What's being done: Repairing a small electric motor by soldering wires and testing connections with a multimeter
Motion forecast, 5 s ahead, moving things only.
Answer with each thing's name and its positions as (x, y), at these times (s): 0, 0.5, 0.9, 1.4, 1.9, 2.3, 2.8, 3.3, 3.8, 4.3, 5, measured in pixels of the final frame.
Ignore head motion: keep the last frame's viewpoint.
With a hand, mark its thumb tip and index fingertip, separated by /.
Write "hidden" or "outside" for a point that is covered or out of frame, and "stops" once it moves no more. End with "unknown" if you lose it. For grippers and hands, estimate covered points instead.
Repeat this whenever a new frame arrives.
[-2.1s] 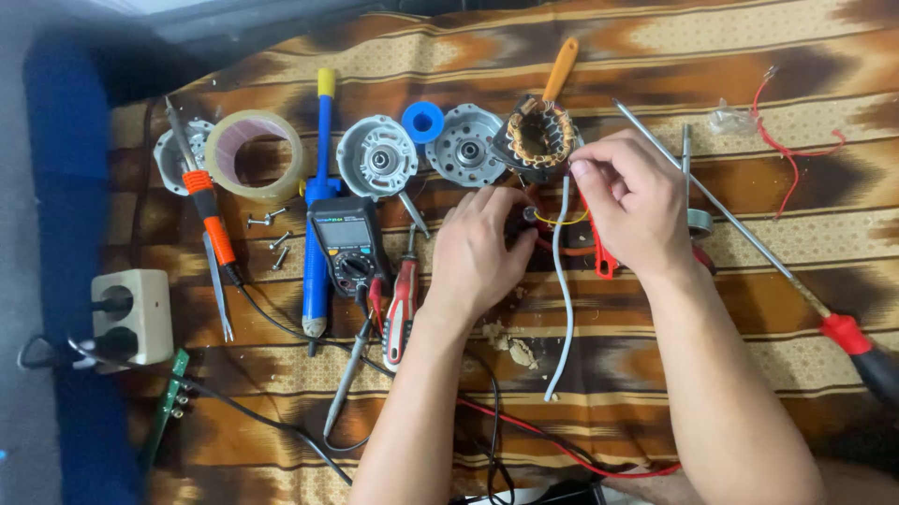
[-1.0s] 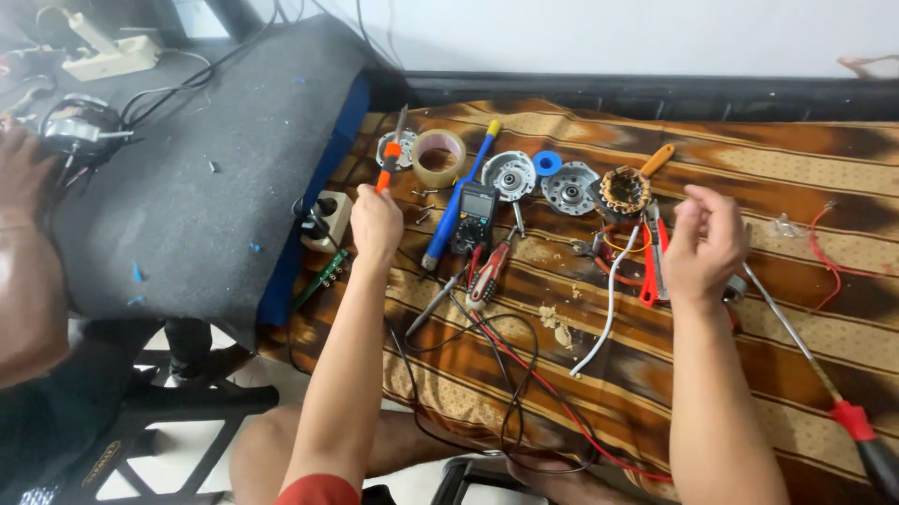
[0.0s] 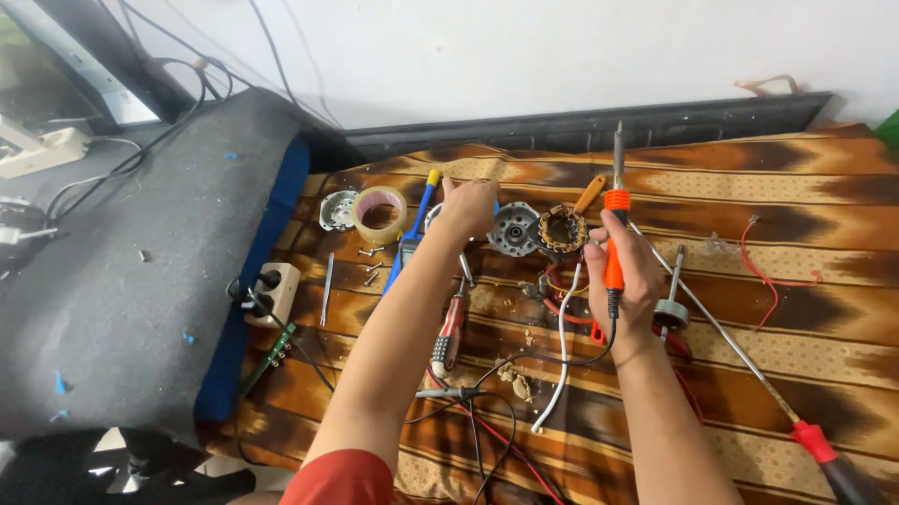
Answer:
orange soldering iron: (617, 220) (602, 217) (566, 246) (609, 233) (604, 234) (593, 236) (589, 235) (606, 233) (559, 248) (582, 236) (686, 230)
blue solder spool: (494, 209) (521, 219) (494, 255) (485, 260) (491, 257) (503, 261) (503, 282) (525, 277) (514, 251) (527, 281) (498, 265)
left hand: (487, 211)/(496, 199) (544, 242)/(516, 229) (502, 249)/(504, 229) (499, 257)/(497, 235) (479, 251)/(496, 230) (519, 266)/(487, 244) (532, 273)/(528, 267) (521, 271)/(524, 259) (503, 249)/(484, 265) (530, 283)/(522, 264) (500, 257)/(499, 252)
right hand: (590, 244)/(603, 213) (563, 247)/(583, 217) (558, 272)/(562, 257) (597, 253)/(607, 236) (592, 255)/(601, 237) (582, 256)/(590, 241) (580, 256)/(586, 240) (597, 251)/(603, 235) (554, 268)/(553, 253) (569, 256)/(577, 239) (713, 240)/(695, 221)

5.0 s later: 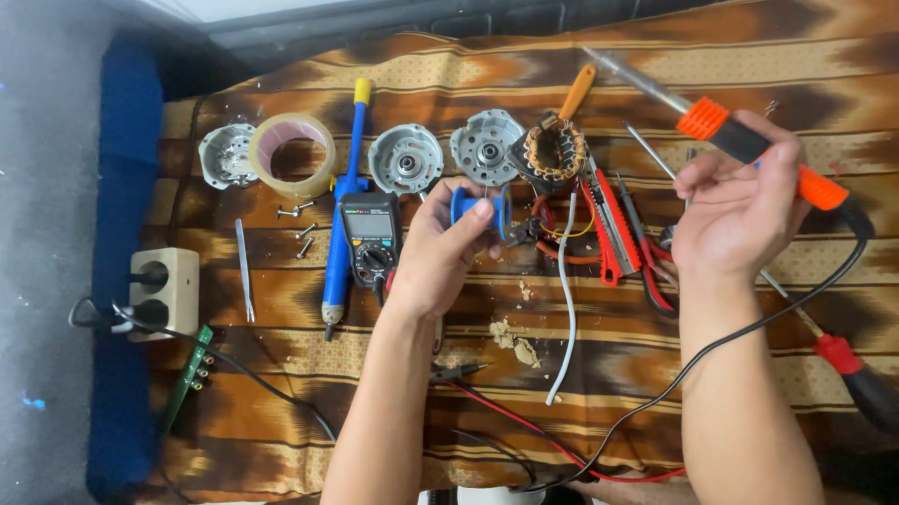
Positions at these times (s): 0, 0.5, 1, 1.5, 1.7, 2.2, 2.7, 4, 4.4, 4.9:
orange soldering iron: (737, 139) (723, 179) (704, 183) stops
blue solder spool: (480, 213) (483, 242) (488, 246) (489, 249) (490, 249) (490, 248) (492, 250) (496, 252) stops
left hand: (487, 207)/(481, 197) (504, 212)/(491, 242) (509, 244)/(499, 257) (513, 245)/(498, 259) (513, 243)/(500, 257) (516, 244)/(502, 258) (519, 244)/(505, 258) stops
right hand: (788, 154)/(742, 123) (778, 145)/(748, 167) (742, 145)/(723, 167) (736, 146)/(716, 168) (737, 146)/(714, 171) (735, 146)/(708, 179) (734, 147)/(712, 179) (730, 144)/(709, 176) (730, 146)/(708, 181) (729, 145)/(709, 184)

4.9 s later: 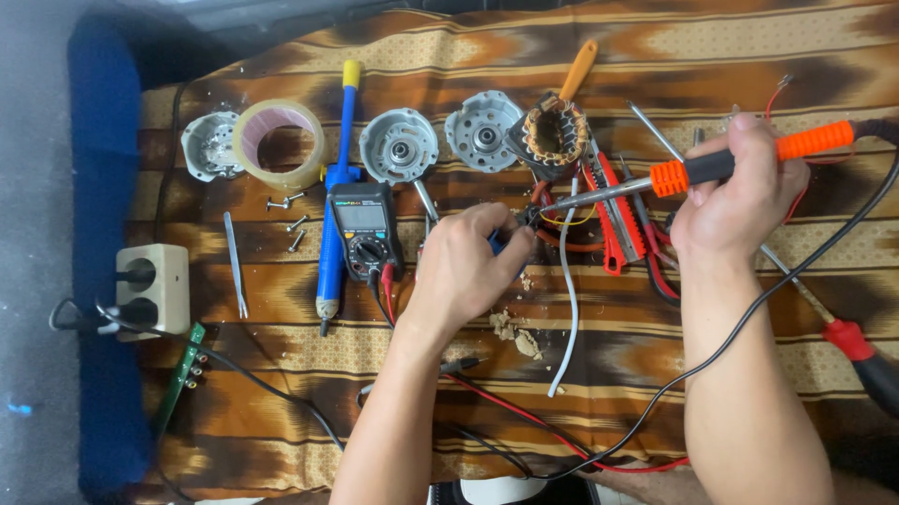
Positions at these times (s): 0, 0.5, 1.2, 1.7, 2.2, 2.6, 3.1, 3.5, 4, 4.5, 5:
right hand: (740, 124)/(719, 165) (742, 124)/(722, 160) (741, 124)/(718, 160) (740, 122)/(723, 161) (738, 123)/(718, 167) (740, 123)/(723, 159) (741, 121)/(719, 158) (743, 123)/(720, 152) (741, 123)/(720, 162) (742, 123)/(720, 147) (747, 123)/(722, 157)

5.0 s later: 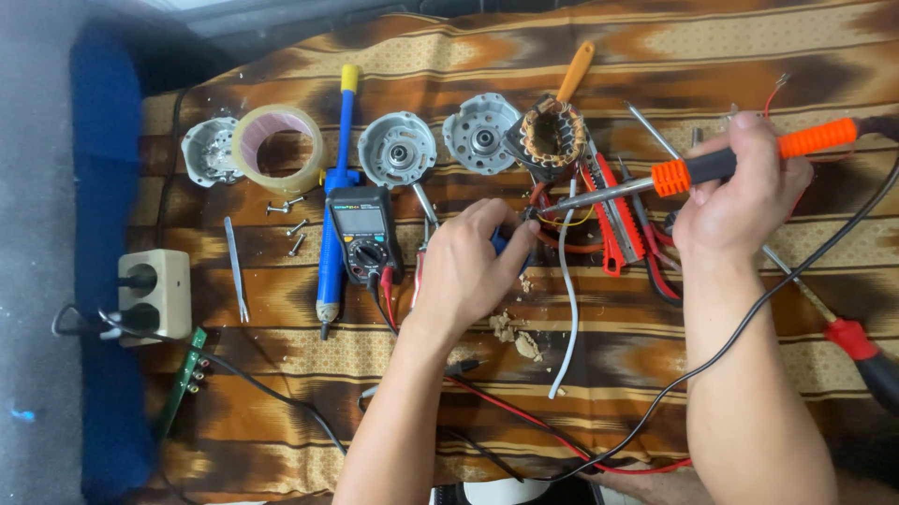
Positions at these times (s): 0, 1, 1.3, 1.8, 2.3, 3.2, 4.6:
orange soldering iron: (709, 167) (704, 167) (706, 165) (702, 166) (709, 166) (702, 166) (723, 153)
blue solder spool: (500, 241) (507, 243) (508, 243) (509, 244) (496, 236) (500, 237) (485, 228)
left hand: (531, 226)/(511, 241) (535, 234)/(517, 241) (536, 233)/(518, 241) (537, 233)/(519, 240) (524, 221)/(509, 231) (526, 225)/(509, 235) (512, 209)/(497, 216)
right hand: (745, 123)/(721, 156) (740, 123)/(712, 161) (739, 123)/(711, 162) (739, 122)/(714, 159) (745, 121)/(722, 148) (737, 121)/(708, 158) (773, 113)/(717, 146)

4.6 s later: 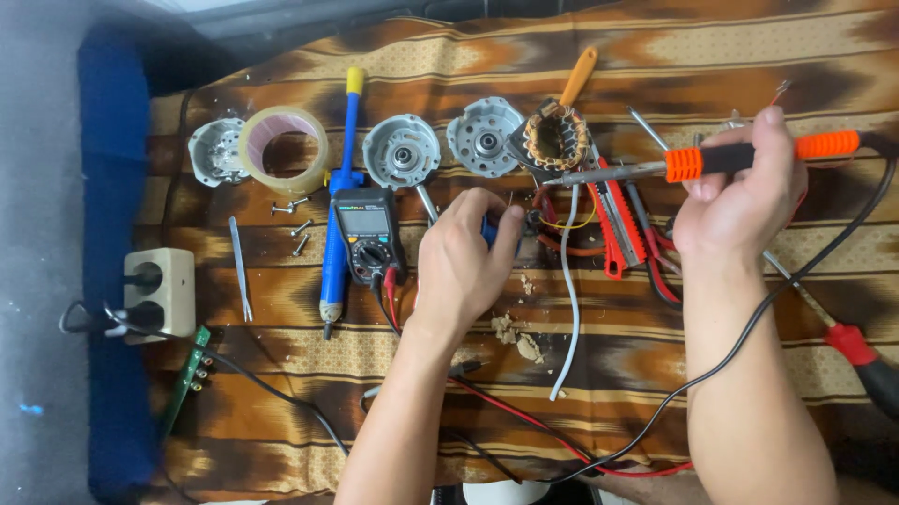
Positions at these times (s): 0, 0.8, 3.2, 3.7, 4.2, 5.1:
orange soldering iron: (723, 159) (692, 122) (217, 197) stops
blue solder spool: (489, 230) (264, 282) (267, 331) stops
copper-wound motor stator: (553, 139) (553, 139) (546, 146) (535, 135) stops
left hand: (515, 211)/(500, 219) (273, 257)/(275, 246) unknown
right hand: (773, 119)/(718, 152) (697, 143)/(701, 98) (572, 161)/(555, 146) (528, 167)/(522, 165) (542, 151)/(537, 151) (530, 160)/(518, 147)

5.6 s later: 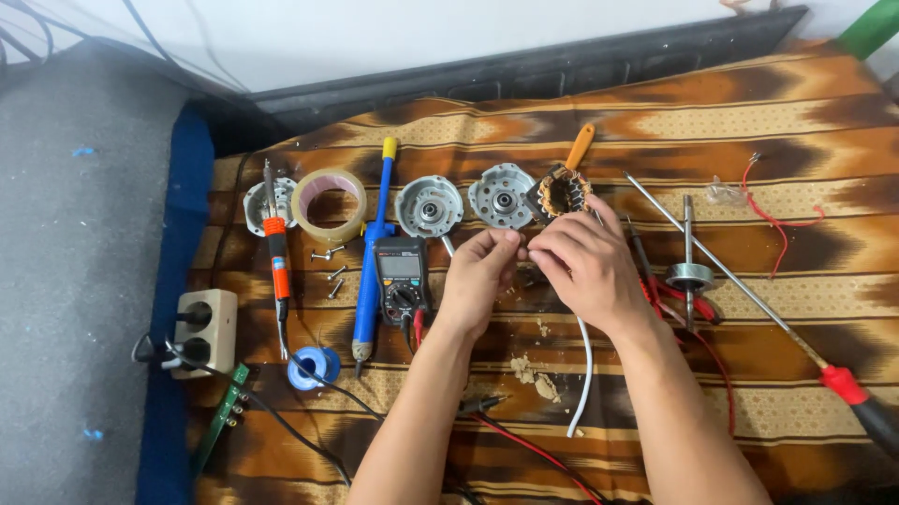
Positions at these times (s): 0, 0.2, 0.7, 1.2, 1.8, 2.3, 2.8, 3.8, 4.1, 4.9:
small black switch with wires: (531, 274) (531, 274) hidden hidden hidden (549, 266) (547, 249) stops
left hand: (515, 233)/(523, 241) (512, 235)/(513, 216) (537, 242)/(533, 241) (533, 238)/(531, 237) (541, 243)/(537, 238) (523, 241)/(525, 235) (530, 245)/(529, 240) (536, 251)/(532, 247) (531, 249)/(529, 247) (541, 251)/(539, 249)
right hand: (530, 251)/(533, 249) (537, 247)/(539, 245) (551, 229)/(554, 240) (544, 237)/(546, 233) (560, 219)/(575, 236) (557, 261)/(561, 237) (550, 264)/(556, 247) (554, 253)/(548, 243) (563, 253)/(560, 244) (558, 250)/(551, 243)

